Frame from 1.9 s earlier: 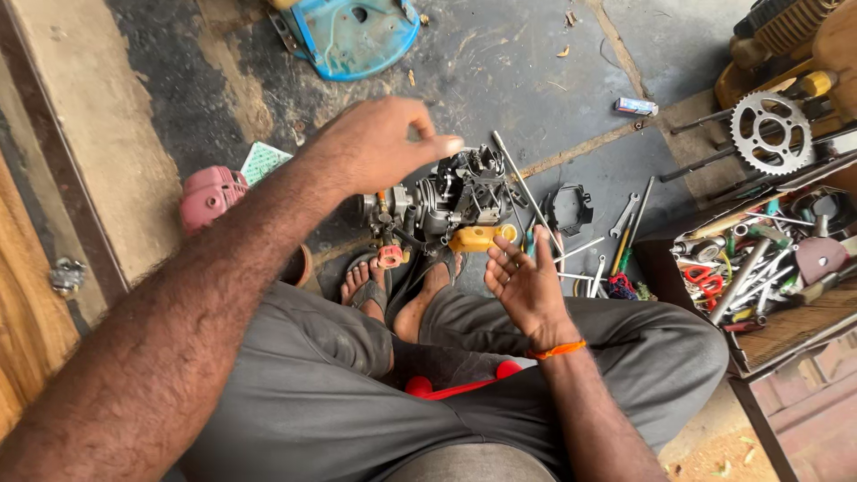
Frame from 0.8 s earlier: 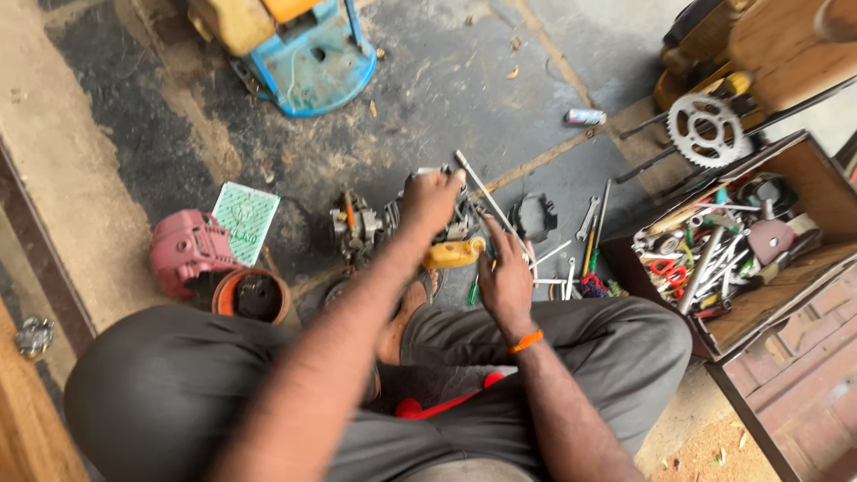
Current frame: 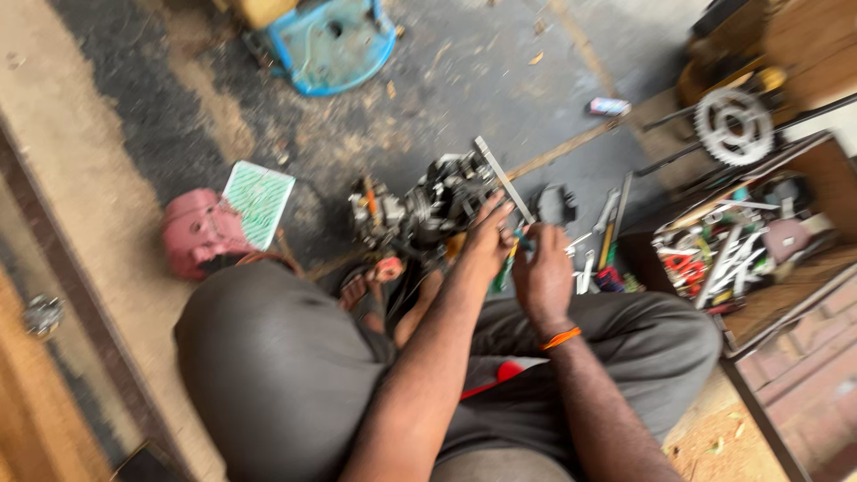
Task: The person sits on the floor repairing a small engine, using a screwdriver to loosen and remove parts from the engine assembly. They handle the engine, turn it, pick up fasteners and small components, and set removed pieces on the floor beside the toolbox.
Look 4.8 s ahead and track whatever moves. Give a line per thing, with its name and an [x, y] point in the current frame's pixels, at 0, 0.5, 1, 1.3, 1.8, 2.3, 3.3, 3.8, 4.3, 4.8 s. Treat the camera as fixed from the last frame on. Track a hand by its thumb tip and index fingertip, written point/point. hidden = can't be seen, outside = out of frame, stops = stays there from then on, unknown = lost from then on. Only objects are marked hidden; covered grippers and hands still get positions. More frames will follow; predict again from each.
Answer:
left hand: [511, 205]/[502, 191] [508, 203]/[502, 193] [500, 206]/[497, 196] [496, 204]/[496, 198] [490, 197]/[498, 196] stops
right hand: [505, 251]/[531, 238] [534, 242]/[522, 256] [547, 238]/[518, 264] [520, 242]/[509, 259] [539, 237]/[526, 254] [515, 251]/[532, 232] [540, 239]/[504, 256] [533, 241]/[515, 259] [513, 247]/[543, 236] [513, 254]/[531, 252]

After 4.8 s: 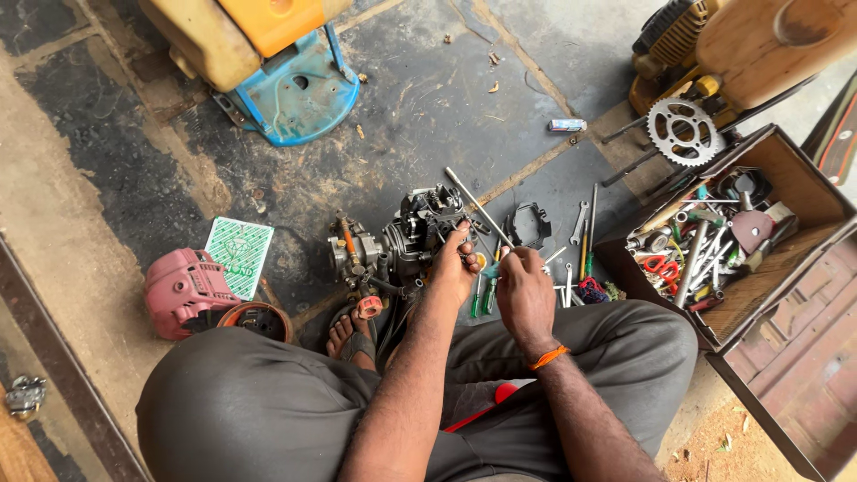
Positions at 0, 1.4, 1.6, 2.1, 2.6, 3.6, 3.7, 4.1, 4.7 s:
left hand: [465, 226]/[469, 224] [465, 226]/[470, 226] [464, 226]/[470, 226] [463, 224]/[470, 224] [461, 224]/[473, 221] [466, 254]/[474, 273] [458, 260]/[463, 279] [446, 272]/[453, 284] [447, 274]/[455, 284]
right hand: [494, 276]/[511, 272] [513, 274]/[521, 255] [518, 266]/[508, 274] [508, 275]/[506, 252] [488, 240]/[480, 246] [467, 211]/[471, 225] [464, 208]/[468, 222] [461, 205]/[461, 219] [465, 212]/[461, 223]

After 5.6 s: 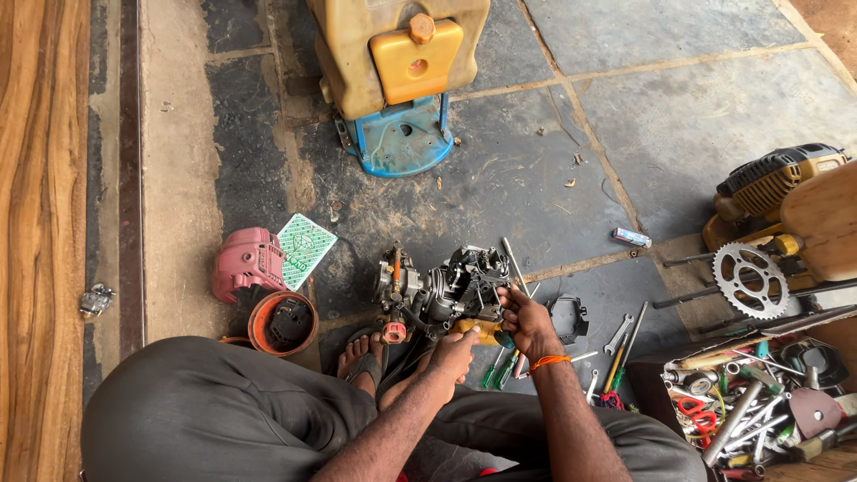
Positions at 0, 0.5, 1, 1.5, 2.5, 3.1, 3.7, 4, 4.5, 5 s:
left hand: [468, 331]/[481, 340] [468, 332]/[480, 342] [492, 343]/[469, 334] [498, 369]/[487, 387] [491, 360]/[485, 380] [493, 361]/[484, 384] [497, 376]/[485, 396] [498, 375]/[488, 394] [500, 379]/[488, 390] [503, 394]/[489, 400]

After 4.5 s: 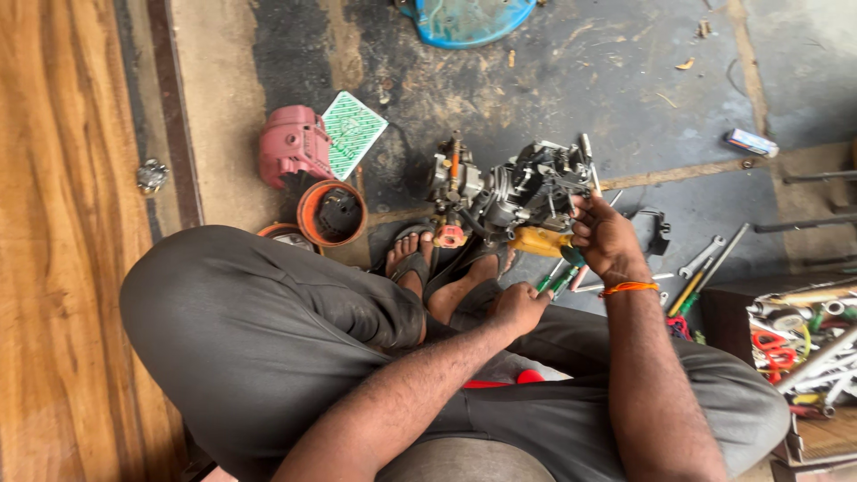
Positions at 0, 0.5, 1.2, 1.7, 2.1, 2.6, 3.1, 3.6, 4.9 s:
teal T-handle screwdriver: [573, 253] [574, 251] hidden hidden hidden hidden hidden hidden [617, 300]
black plastic engine cover: [554, 201] [554, 201] [554, 201] [554, 201] [554, 199] [553, 197] [610, 205] [577, 224] [591, 222]
left hand: [554, 291]/[538, 300] [556, 307]/[539, 310] [546, 277]/[539, 294] [536, 242]/[545, 262] [524, 244]/[530, 266] [525, 246]/[530, 266] [524, 243]/[534, 260] [548, 205]/[543, 222] [568, 222]/[569, 231]
right hand: [596, 194]/[578, 204] [590, 195]/[575, 202] [586, 205]/[572, 213] [555, 246]/[565, 260] [571, 197]/[557, 217] [572, 199]/[562, 218] [606, 217]/[591, 237] [568, 262]/[562, 261] [597, 244]/[605, 234]

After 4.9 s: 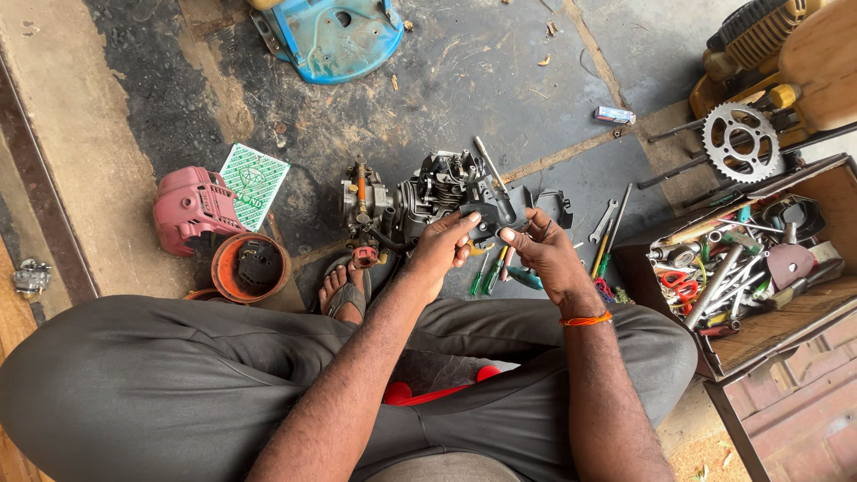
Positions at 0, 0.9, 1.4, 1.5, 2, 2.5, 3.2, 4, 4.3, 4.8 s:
black plastic engine cover: [491, 214] [491, 211] [572, 192] [594, 196] [595, 214] stops
left hand: [476, 219]/[479, 227] [469, 216]/[469, 225] [462, 268]/[465, 268] [459, 275]/[466, 267] [474, 264]/[479, 271] [462, 257]/[472, 264] [505, 268]/[499, 261] [488, 275]/[478, 272] [433, 204]/[426, 205] [387, 228]/[344, 224]
right hand: [504, 233]/[510, 222] [520, 221]/[516, 223] [573, 198]/[588, 199] [587, 201]/[603, 201] [590, 202]/[603, 207] [488, 265]/[496, 260] [485, 274]/[482, 265] [561, 206]/[572, 195] [503, 220]/[503, 234] [468, 241]/[485, 230]

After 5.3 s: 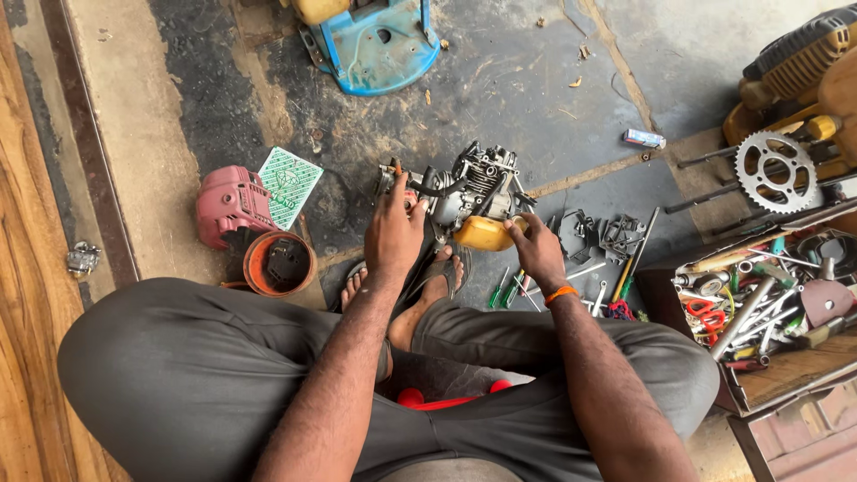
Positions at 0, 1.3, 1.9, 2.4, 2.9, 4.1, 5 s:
small engine with yellow tank: [458, 201] [453, 105] [451, 84] [451, 84] [465, 80] [482, 144] [448, 239]
left hand: [421, 203]/[399, 171] [444, 171]/[416, 157] [311, 240]/[308, 258] [331, 252]/[340, 279] [490, 58]/[464, 20] [462, 129]/[447, 96] [462, 277]/[425, 282]
right hand: [509, 223]/[522, 214] [506, 318]/[533, 289] [504, 258]/[520, 240] [521, 252]/[522, 247] [480, 233]/[488, 235] [524, 186]/[491, 190] [494, 217]/[487, 205]

